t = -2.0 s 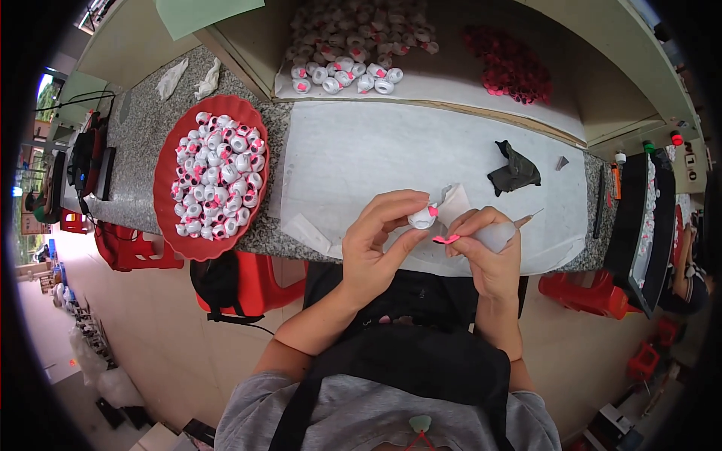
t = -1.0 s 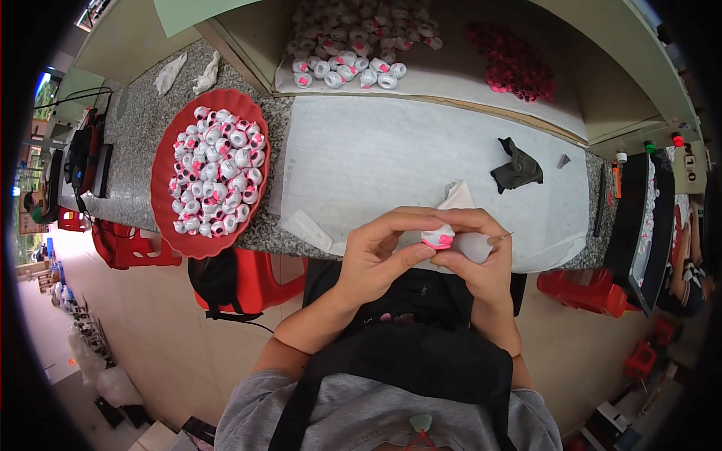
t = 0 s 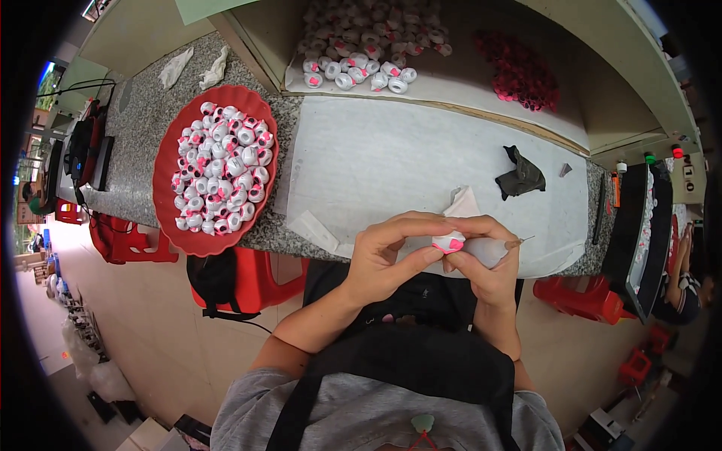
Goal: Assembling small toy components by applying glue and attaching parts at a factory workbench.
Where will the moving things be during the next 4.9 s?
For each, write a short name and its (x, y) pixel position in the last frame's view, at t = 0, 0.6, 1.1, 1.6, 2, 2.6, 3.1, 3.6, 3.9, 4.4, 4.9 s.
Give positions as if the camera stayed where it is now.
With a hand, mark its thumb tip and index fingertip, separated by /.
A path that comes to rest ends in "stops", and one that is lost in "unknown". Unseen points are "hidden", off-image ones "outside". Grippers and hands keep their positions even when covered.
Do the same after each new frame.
translucent glue bottle with needle tip: (486, 251) (482, 246) (474, 246) (494, 246) (503, 236) (510, 250) (502, 249) stops
tiny pink toy sunglasses: (449, 250) (445, 249) (441, 247) (465, 248) hidden hidden hidden hidden hidden hidden hidden
left hand: (436, 254)/(448, 228) (432, 252)/(444, 227) (427, 246)/(438, 223) (447, 254)/(458, 232) (138, 406)/(147, 346) unknown
right hand: (447, 256)/(449, 226) (448, 249)/(447, 220) (443, 253)/(444, 222) (460, 255)/(462, 222) (477, 239)/(475, 205) (485, 253)/(483, 224) (476, 253)/(472, 225) (471, 256)/(468, 227) (472, 256)/(468, 228) (475, 254)/(473, 225) (501, 271)/(504, 237)

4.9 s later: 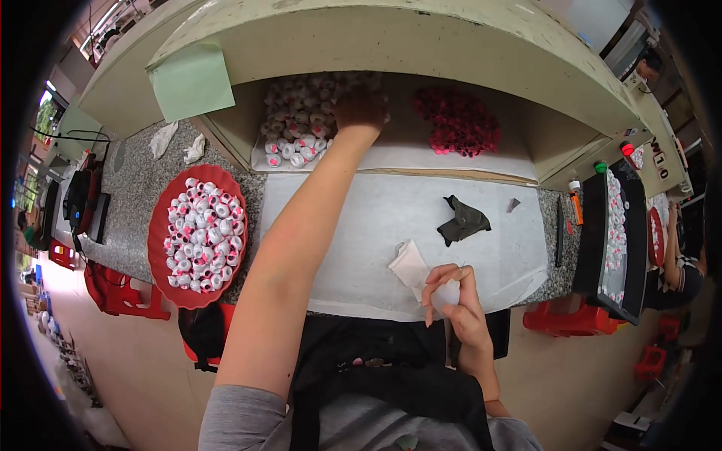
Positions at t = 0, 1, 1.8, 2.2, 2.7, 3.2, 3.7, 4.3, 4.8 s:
translucent glue bottle with needle tip: (446, 293) (473, 289) (433, 331) (433, 334) (430, 334) (434, 336) (428, 338) (460, 283) (452, 127)
white toy head with pink bow: hidden (367, 272) (368, 278) (371, 278) (372, 279) (376, 280) (380, 285) (332, 254) (320, 253)
left hand: (383, 103)/(382, 93) (366, 287)/(361, 253) (366, 294)/(366, 260) (370, 295)/(368, 260) (371, 297)/(372, 260) (373, 296)/(375, 262) (378, 301)/(378, 268) (342, 272)/(332, 242) (325, 267)/(311, 236)
right hand: (446, 311)/(446, 280) (465, 299)/(484, 273) (403, 345)/(446, 318) (405, 346)/(449, 323) (406, 350)/(447, 324) (417, 336)/(446, 326) (408, 339)/(438, 329) (439, 287)/(469, 270) (449, 133)/(448, 121)

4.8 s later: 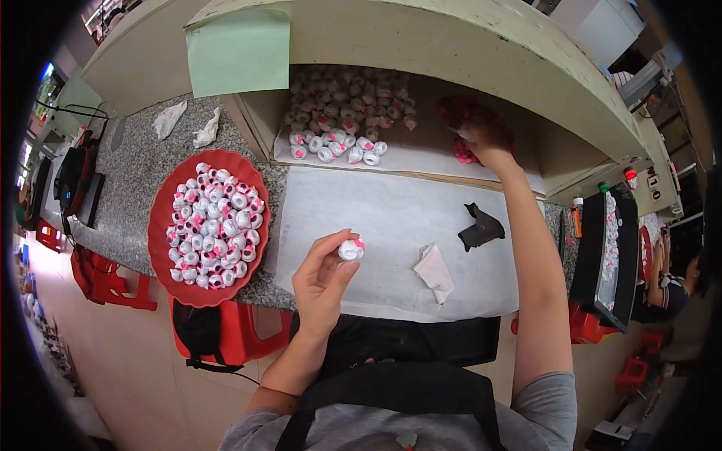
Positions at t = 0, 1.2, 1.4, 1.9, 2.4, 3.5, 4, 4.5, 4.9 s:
translucent glue bottle with needle tip: (468, 134) (469, 280) (464, 280) (455, 279) (449, 290) (453, 290) (451, 289) (448, 290) (452, 294)
white toy head with pink bow: (351, 249) (404, 270) (409, 273) (413, 277) (415, 284) (416, 282) (415, 284) (413, 287) (415, 291)
tiny pink toy sunglasses: hidden (427, 288) (423, 289) (415, 284) (417, 292) (416, 290) (415, 291) (413, 294) (417, 298)
left hand: (355, 264)/(343, 231) (404, 285)/(402, 257) (406, 287)/(408, 264) (411, 292)/(414, 272) (407, 299)/(412, 273) (407, 295)/(414, 271) (407, 296)/(414, 273) (404, 298)/(409, 277) (412, 305)/(415, 283)
right hand: (465, 140)/(465, 128) (436, 288)/(443, 281) (433, 288)/(438, 281) (426, 281)/(433, 274) (414, 301)/(417, 270) (419, 293)/(421, 268) (418, 295)/(418, 269) (419, 295)/(417, 272) (418, 303)/(421, 277)

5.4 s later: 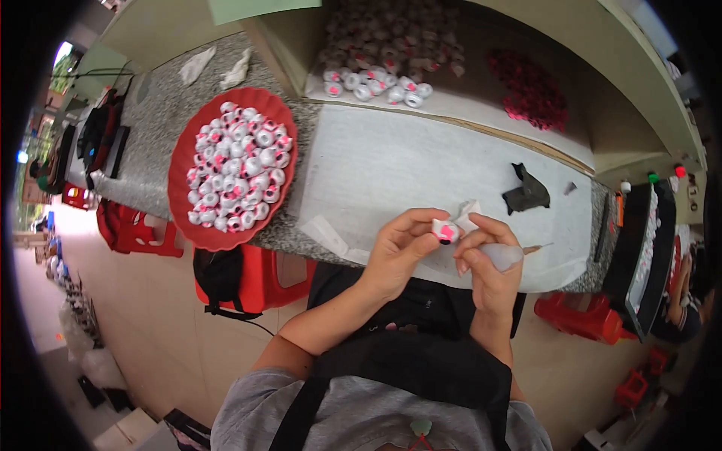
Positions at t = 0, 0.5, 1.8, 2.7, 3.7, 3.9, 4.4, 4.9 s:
translucent glue bottle with needle tip: (501, 256) (484, 255) (521, 236) (538, 241) (517, 301) stops
white toy head with pink bow: hidden hidden hidden (472, 171) (453, 233) stops
left hand: (435, 241)/(442, 216) (439, 245)/(443, 216) (376, 133)/(375, 99) (496, 178)/(494, 174) (449, 247)/(451, 214) (451, 248)/(451, 215) stops
right hand: (464, 254)/(468, 219) (449, 247)/(458, 223) (506, 232)/(523, 212) (545, 250)/(547, 218) (489, 315)/(535, 292) (485, 314)/(533, 292) (482, 312)/(529, 294) (483, 314)/(529, 298)

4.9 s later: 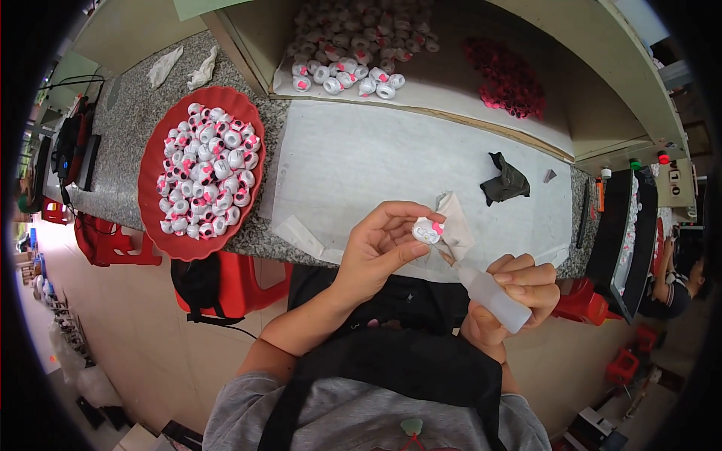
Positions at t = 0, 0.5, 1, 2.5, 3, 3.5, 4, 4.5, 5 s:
translucent glue bottle with needle tip: (494, 298) (496, 302) hidden (495, 82) (512, 160) (486, 219) (479, 239) (473, 244) (469, 254)
white toy head with pink bow: (428, 230) (430, 235) (431, 237) (361, 197) (404, 209) (424, 227) (425, 224) (424, 230) (432, 244)
tiny pink toy sunglasses: hidden hidden hidden hidden (468, 154) (445, 212) (429, 240) (424, 240) (432, 254)
left hand: (428, 247)/(428, 213) (429, 253)/(429, 218) (429, 254)/(430, 220) (366, 213)/(352, 178) (407, 229)/(400, 191) (426, 247)/(422, 210) (417, 235)/(426, 216) (422, 250)/(423, 218) (420, 256)/(425, 232)

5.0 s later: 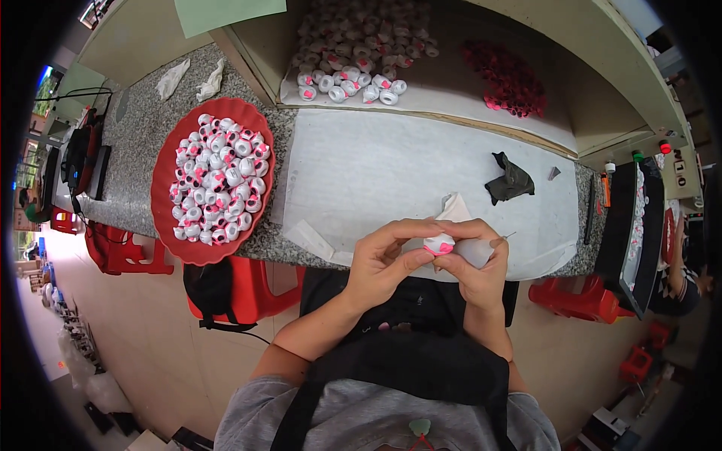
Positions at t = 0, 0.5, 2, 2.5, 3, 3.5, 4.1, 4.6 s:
translucent glue bottle with needle tip: (475, 251) (476, 250) (481, 250) (484, 249) (502, 252) (517, 247) (557, 243) (518, 292)
white toy head with pink bow: (439, 244) (439, 246) (446, 251) (369, 221) hidden hidden hidden hidden
white toy head with pink bow: (398, 87) (398, 87) (398, 87) (398, 87) (398, 87) (425, 79) (444, 209) (439, 222)
left hand: (427, 255)/(431, 232) (429, 259)/(430, 235) (435, 268)/(439, 238) (360, 230)/(358, 209) (395, 105)/(389, 82) (423, 92)/(422, 78) (443, 229)/(446, 195) (439, 240)/(436, 201)
right hand: (432, 260)/(442, 225) (436, 260)/(444, 232) (450, 260)/(448, 233) (451, 257)/(450, 218) (478, 256)/(476, 229) (515, 254)/(513, 218) (551, 256)/(564, 230) (492, 312)/(534, 278)

